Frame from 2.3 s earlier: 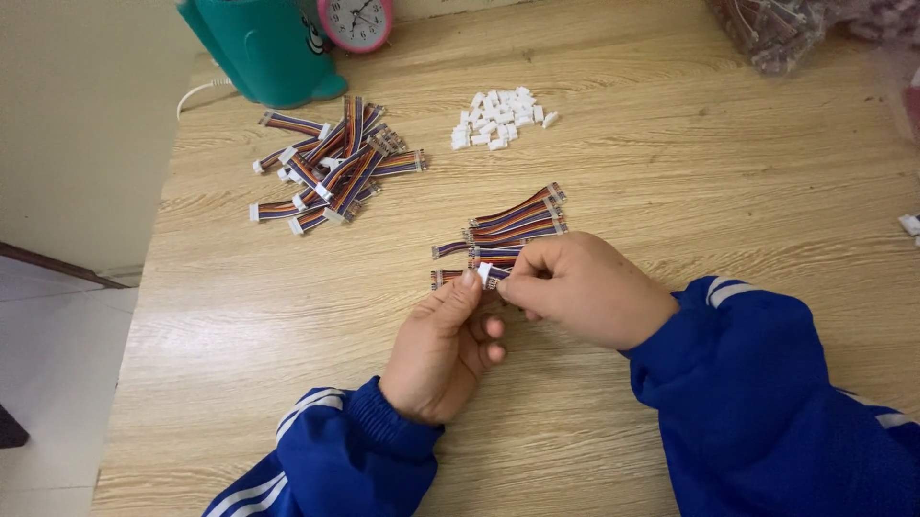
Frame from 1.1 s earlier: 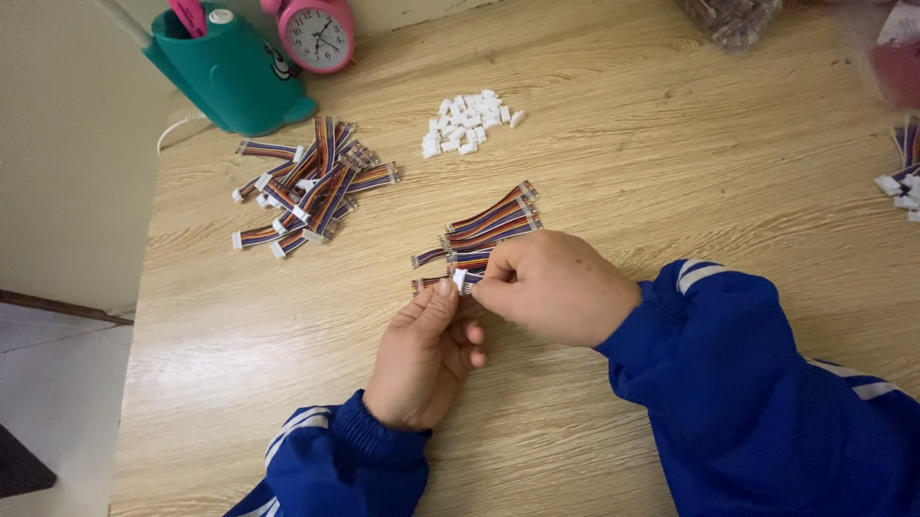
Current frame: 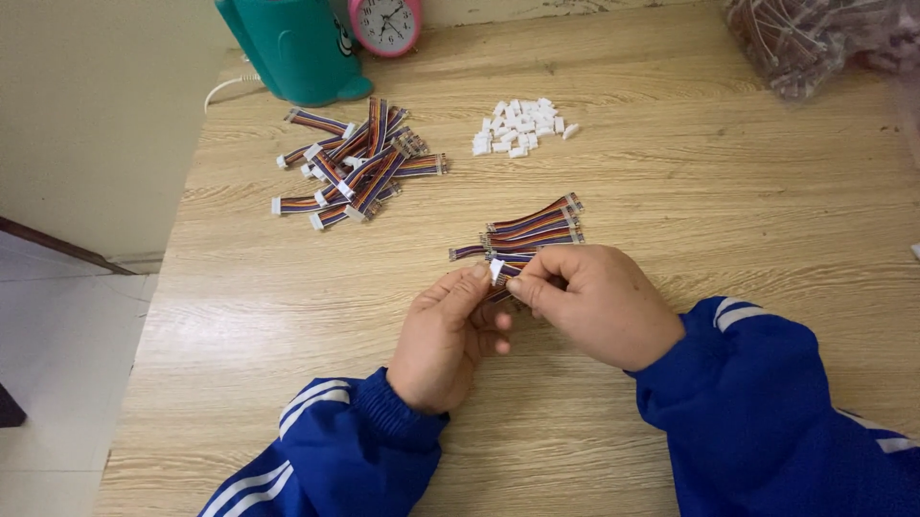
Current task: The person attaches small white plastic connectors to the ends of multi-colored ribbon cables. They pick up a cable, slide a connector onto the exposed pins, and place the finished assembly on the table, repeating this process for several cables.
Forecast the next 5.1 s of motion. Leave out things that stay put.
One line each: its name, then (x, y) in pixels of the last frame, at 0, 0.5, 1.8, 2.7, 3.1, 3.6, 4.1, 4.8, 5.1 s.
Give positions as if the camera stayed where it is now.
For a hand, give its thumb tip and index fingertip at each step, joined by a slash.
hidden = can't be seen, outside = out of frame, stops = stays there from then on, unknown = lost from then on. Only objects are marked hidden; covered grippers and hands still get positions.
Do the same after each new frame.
small white plastic connector: (496, 269) (498, 270) (501, 271) (500, 269) (497, 264) (502, 266) (525, 223) (529, 216) (532, 216)
multi-colored ribbon cable: (513, 271) (515, 273) (518, 275) (517, 273) (514, 269) (517, 268) (543, 222) (546, 213) (549, 213)
left hand: (487, 264)/(502, 278) (491, 265)/(508, 277) (495, 270)/(509, 286) (489, 270)/(509, 285) (498, 273)/(511, 281) (494, 272)/(505, 284) (521, 235)/(537, 242) (520, 213)/(531, 233) (520, 212)/(538, 227)
right hand: (522, 286)/(526, 304) (521, 288)/(525, 303) (528, 290)/(532, 308) (525, 286)/(533, 300) (523, 285)/(530, 299) (521, 285)/(539, 303) (547, 238)/(563, 255) (560, 227)/(573, 248) (560, 220)/(581, 242)

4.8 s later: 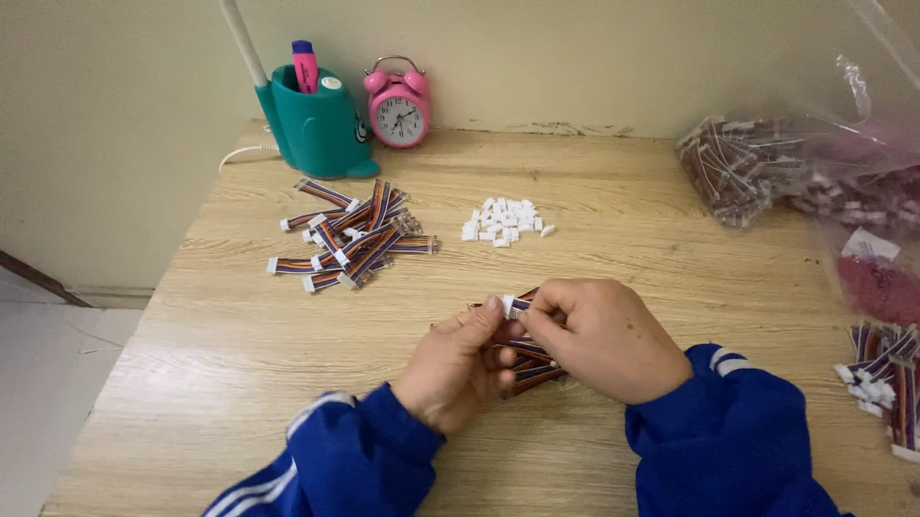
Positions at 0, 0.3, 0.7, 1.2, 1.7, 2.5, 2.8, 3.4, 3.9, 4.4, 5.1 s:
small white plastic connector: (507, 304) (510, 305) (506, 309) (506, 310) (508, 305) (508, 332) (502, 338) (499, 337) (507, 334) stops
multi-colored ribbon cable: (523, 306) (526, 305) (521, 310) (521, 311) (522, 304) (524, 333) (518, 339) (514, 337) (522, 336) stops
left hand: (500, 301)/(508, 320) (500, 300)/(515, 315) (496, 309)/(507, 328) (496, 309)/(508, 327) (513, 317)/(515, 317) (510, 339)/(500, 360) (511, 355)/(497, 362) (496, 354)/(499, 362) (513, 349)/(503, 360) (508, 335)/(516, 334) (506, 345)/(514, 340)
right hand: (534, 319)/(545, 340) (535, 313)/(552, 335) (535, 318)/(542, 338) (533, 318)/(541, 340) (533, 316)/(539, 335) (536, 343)/(548, 361) (530, 347)/(544, 364) (527, 351)/(537, 369) (533, 345)/(546, 362) (539, 337)/(550, 357) (540, 339)/(547, 359)

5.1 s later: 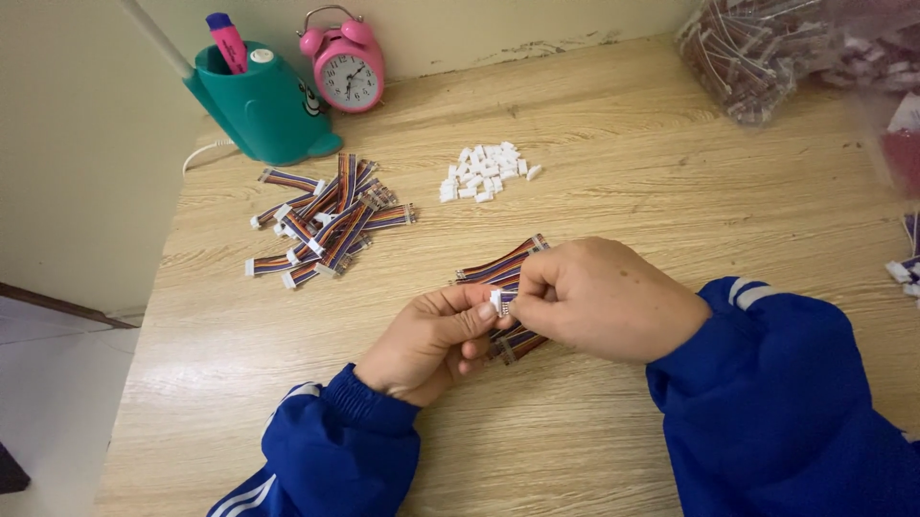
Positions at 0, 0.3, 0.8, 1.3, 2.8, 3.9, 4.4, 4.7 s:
small white plastic connector: (496, 299) (495, 299) (492, 309) (492, 310) (494, 296) (488, 277) (492, 277) (490, 270)
multi-colored ribbon cable: (510, 297) (509, 298) (506, 306) (507, 309) (510, 295) (504, 286) (502, 281) (504, 274)
left hand: (494, 312)/(503, 304) (494, 311)/(504, 302) (488, 320)/(495, 313) (487, 321)/(496, 316) (488, 307)/(498, 303) (482, 277)/(491, 290) (491, 283)/(493, 284) (493, 276)/(493, 284)
right hand: (525, 302)/(537, 321) (523, 300)/(534, 319) (520, 312)/(539, 327) (524, 313)/(547, 334) (522, 306)/(541, 320) (511, 294)/(531, 306) (507, 298)/(528, 311) (513, 291)/(522, 305)

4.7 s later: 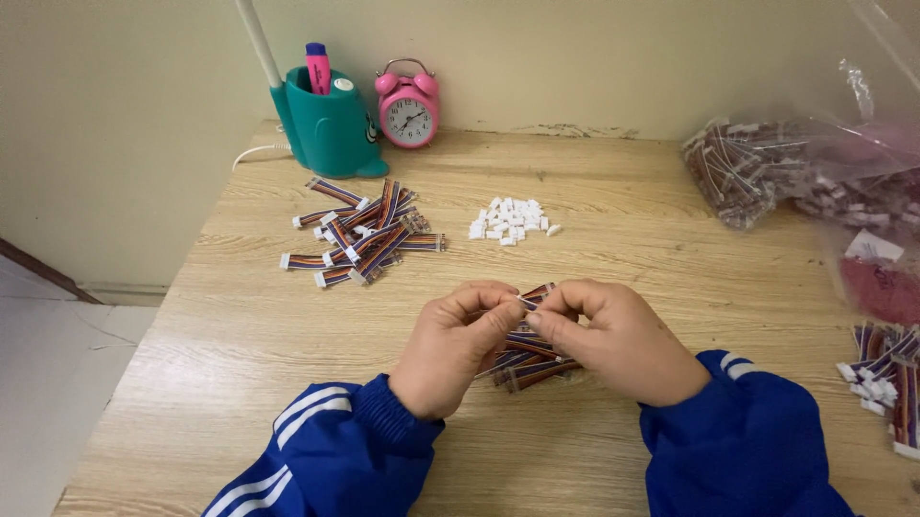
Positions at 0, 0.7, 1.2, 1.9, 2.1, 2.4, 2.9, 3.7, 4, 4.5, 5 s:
small white plastic connector: (519, 300) (521, 315) (497, 342) (417, 386) (396, 382) (383, 381) (393, 385) (390, 391) (388, 389) stops
multi-colored ribbon cable: (532, 306) (531, 319) (515, 345) (431, 383) (408, 378) (393, 379) (403, 382) (394, 394) (393, 394) (390, 387) (399, 383)
left hand: (521, 306)/(519, 314) (513, 311)/(512, 317) (493, 349)/(500, 326) (412, 394)/(421, 369) (391, 390)/(398, 364) (377, 389)/(388, 363) (385, 393)/(398, 368) (397, 402)/(395, 377) (395, 397)/(393, 378) stops
right hand: (538, 322)/(543, 335) (534, 325)/(535, 336) (525, 353)/(534, 363) (445, 386)/(458, 396) (421, 377)/(435, 387) (403, 381)/(424, 391) (410, 383)/(429, 389) (406, 401)/(426, 407) (404, 400)/(424, 408) (397, 399)/(416, 405) (406, 388)/(425, 399)

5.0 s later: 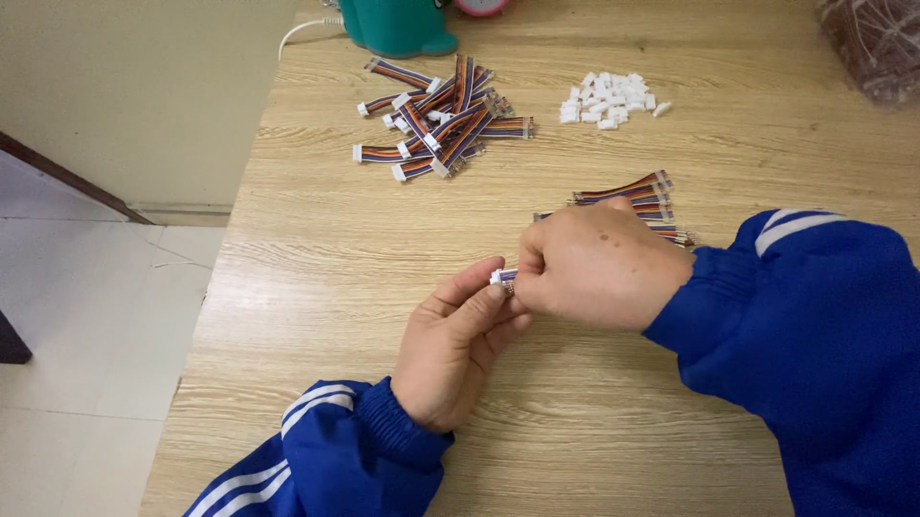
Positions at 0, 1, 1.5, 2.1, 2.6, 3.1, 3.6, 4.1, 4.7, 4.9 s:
small white plastic connector: (496, 279) (494, 287) (496, 293) (505, 296) stops
multi-colored ribbon cable: (510, 277) (507, 287) (509, 293) (518, 297) (525, 292) stops
left hand: (498, 292)/(499, 266) (509, 296)/(502, 277) (508, 298)/(504, 283) (515, 305)/(511, 286) (511, 309)/(516, 280) (509, 307)/(515, 279) (507, 304)/(510, 277) (510, 307)/(516, 279) stops
right hand: (521, 281)/(540, 294) (519, 294)/(538, 310) (526, 295)/(547, 307) (534, 294)/(552, 308) (534, 292)/(554, 307) (538, 291)/(556, 304) (535, 296)/(555, 309) stops

